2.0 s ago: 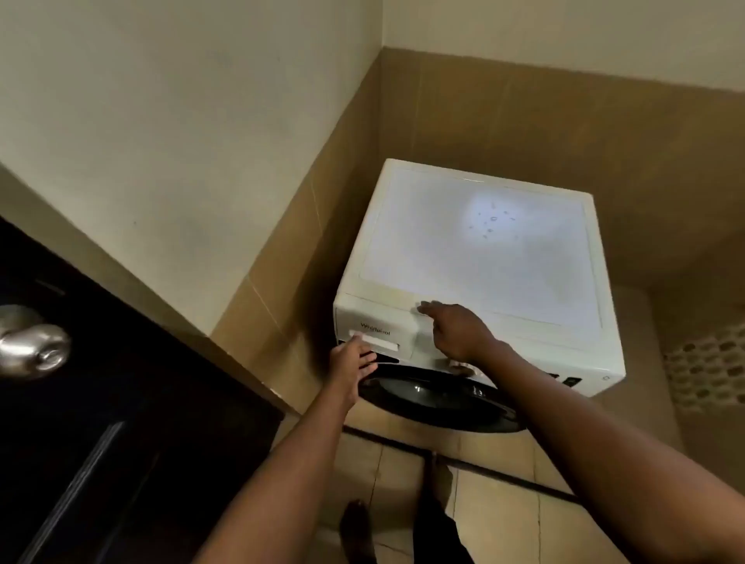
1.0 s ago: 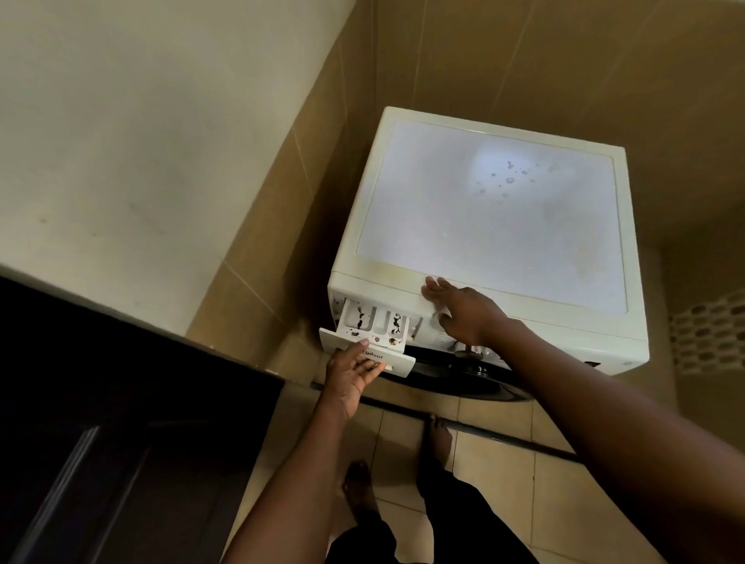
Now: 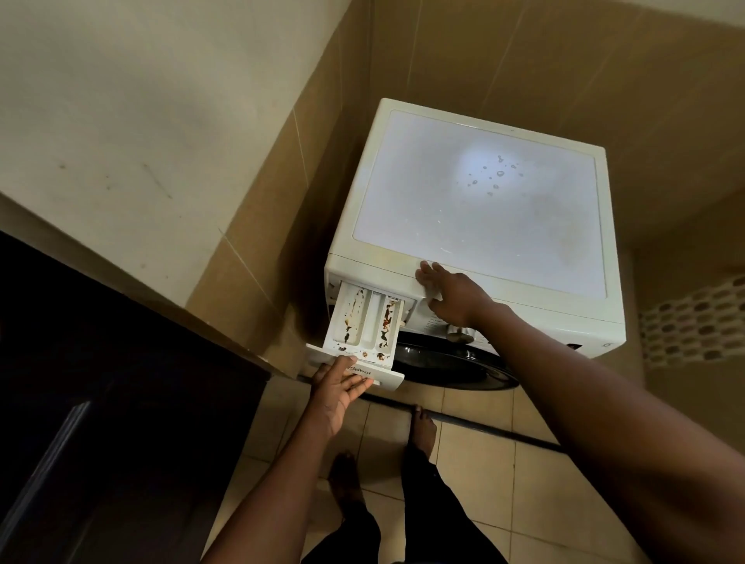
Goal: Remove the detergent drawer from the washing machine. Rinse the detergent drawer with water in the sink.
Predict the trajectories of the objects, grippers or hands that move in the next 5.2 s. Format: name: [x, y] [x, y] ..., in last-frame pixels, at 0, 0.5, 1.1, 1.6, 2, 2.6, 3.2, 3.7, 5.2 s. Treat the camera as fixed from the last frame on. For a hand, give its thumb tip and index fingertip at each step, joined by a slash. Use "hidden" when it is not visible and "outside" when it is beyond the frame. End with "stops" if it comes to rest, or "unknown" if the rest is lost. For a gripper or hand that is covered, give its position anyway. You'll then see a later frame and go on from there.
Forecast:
white plastic detergent drawer: [363, 327] [364, 326] [361, 326] [361, 326] [361, 327] [350, 346] [345, 391] [461, 410] outside
left hand: [358, 362]/[354, 359] [357, 361]/[355, 358] [356, 362]/[354, 354] [358, 363]/[356, 359] [356, 363]/[355, 357] [335, 399]/[337, 389] [298, 429]/[306, 424] [404, 403]/[410, 399] outside
right hand: [431, 304]/[419, 273] [409, 332]/[407, 343] [391, 303]/[389, 328] [396, 297]/[389, 319] [396, 296]/[389, 318] [385, 321]/[379, 351] [396, 376]/[408, 363] [543, 447]/[535, 447] outside

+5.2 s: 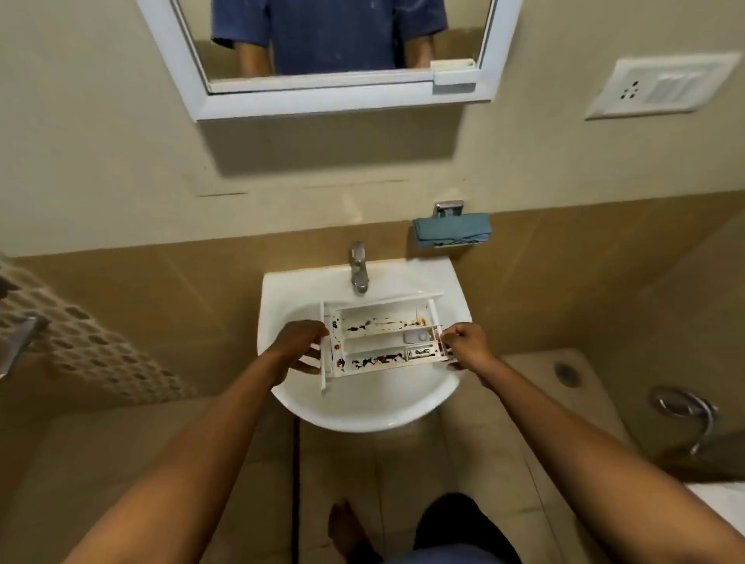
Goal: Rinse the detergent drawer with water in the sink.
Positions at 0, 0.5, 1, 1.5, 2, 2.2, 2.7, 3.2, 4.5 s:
left hand: [325, 332]/[330, 338] [330, 329]/[333, 336] [340, 326]/[334, 330] [332, 313]/[317, 307] [348, 305]/[348, 291] [342, 278]/[342, 263] [350, 262]/[360, 243] [355, 260]/[364, 242] [365, 258]/[361, 241]
right hand: [448, 341]/[444, 349] [420, 326]/[424, 340] [426, 329]/[431, 338] [415, 307]/[412, 305] [423, 321]/[417, 319] [417, 316]/[411, 315] [401, 309]/[394, 310] [389, 309]/[385, 307] [394, 311]/[389, 312]

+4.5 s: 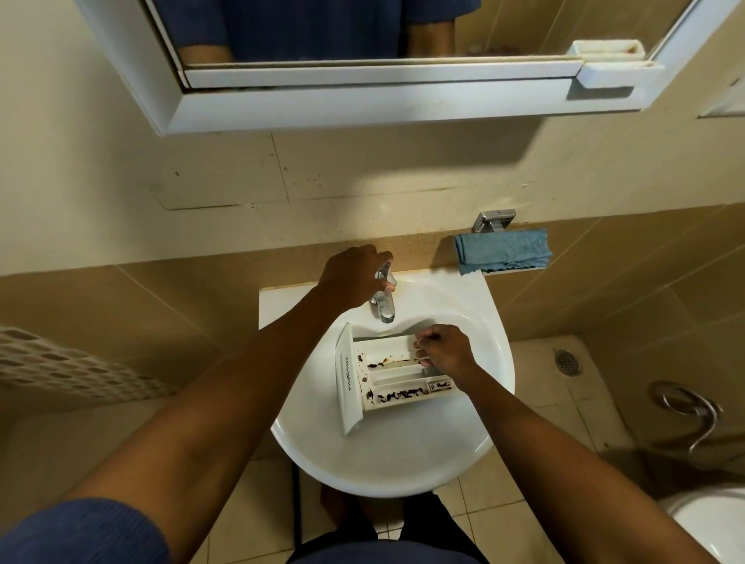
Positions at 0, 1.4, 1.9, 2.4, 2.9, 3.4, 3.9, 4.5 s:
left hand: [393, 283]/[387, 258] [351, 304]/[333, 286] [331, 355]/[320, 344] [359, 367]/[344, 357] stops
right hand: [424, 342]/[418, 342] [425, 342]/[420, 340] [386, 329]/[380, 315] [398, 336]/[393, 335] [367, 366]/[358, 364] [376, 355]/[361, 347] [372, 358]/[356, 352] [380, 391]/[366, 387]

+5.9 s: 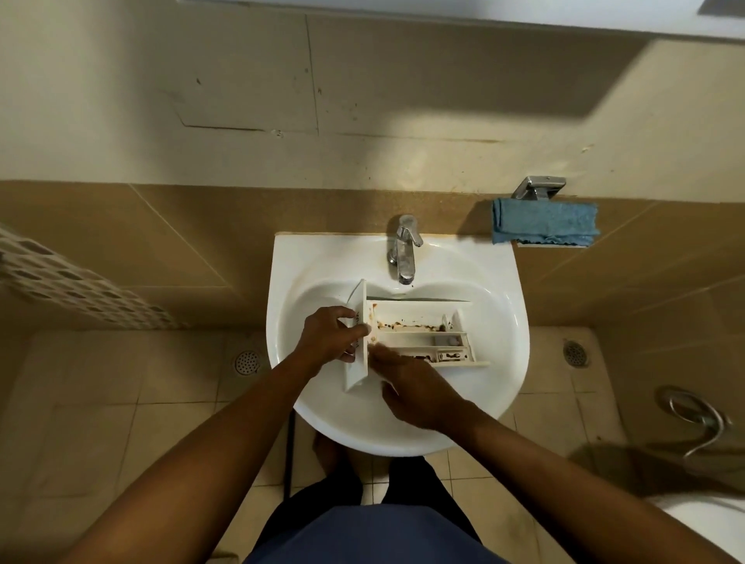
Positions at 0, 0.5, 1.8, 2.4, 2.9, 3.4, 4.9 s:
right hand: [386, 383]/[368, 360] [397, 389]/[372, 366] [399, 383]/[380, 363] [396, 348]/[380, 338] [398, 351]/[382, 339] [400, 353]/[383, 330] [387, 348]/[376, 315]

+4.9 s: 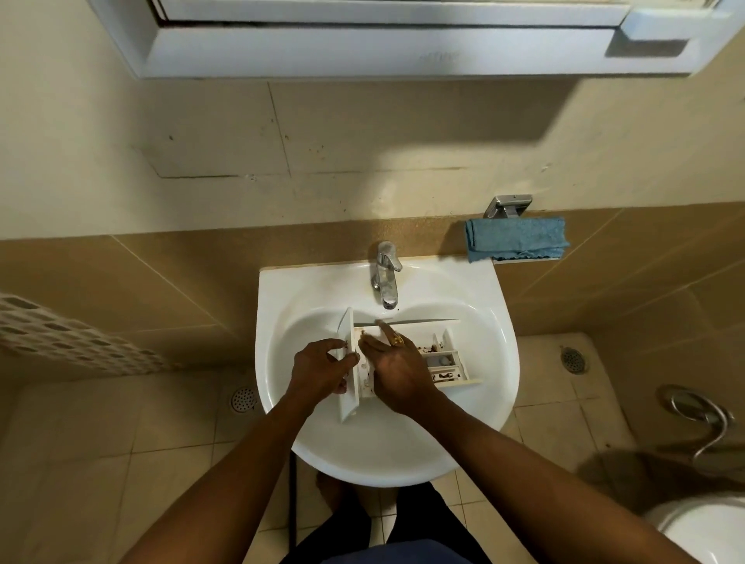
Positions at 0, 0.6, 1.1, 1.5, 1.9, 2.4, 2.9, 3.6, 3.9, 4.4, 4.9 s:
right hand: [377, 374]/[363, 342] [388, 313]/[386, 308] [381, 329]/[381, 322] [372, 368]/[362, 368] [383, 391]/[362, 387] [379, 396]/[367, 397] [377, 385]/[367, 388] [370, 334]/[363, 332] [393, 306]/[392, 306] [391, 302]/[378, 301] [377, 383]/[365, 385]

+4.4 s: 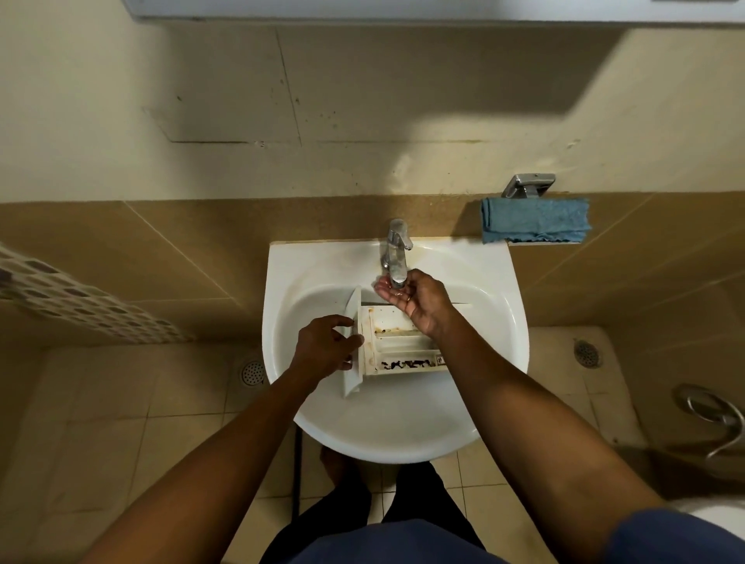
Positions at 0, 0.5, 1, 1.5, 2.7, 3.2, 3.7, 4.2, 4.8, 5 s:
right hand: [400, 282]/[386, 281] [382, 362]/[369, 363] [386, 366]/[371, 370] [395, 385]/[374, 367] [379, 410]/[370, 364] [376, 392]/[373, 352] [399, 296]/[395, 286] [386, 319]/[372, 312] [408, 401]/[379, 382] [390, 364]/[383, 363]

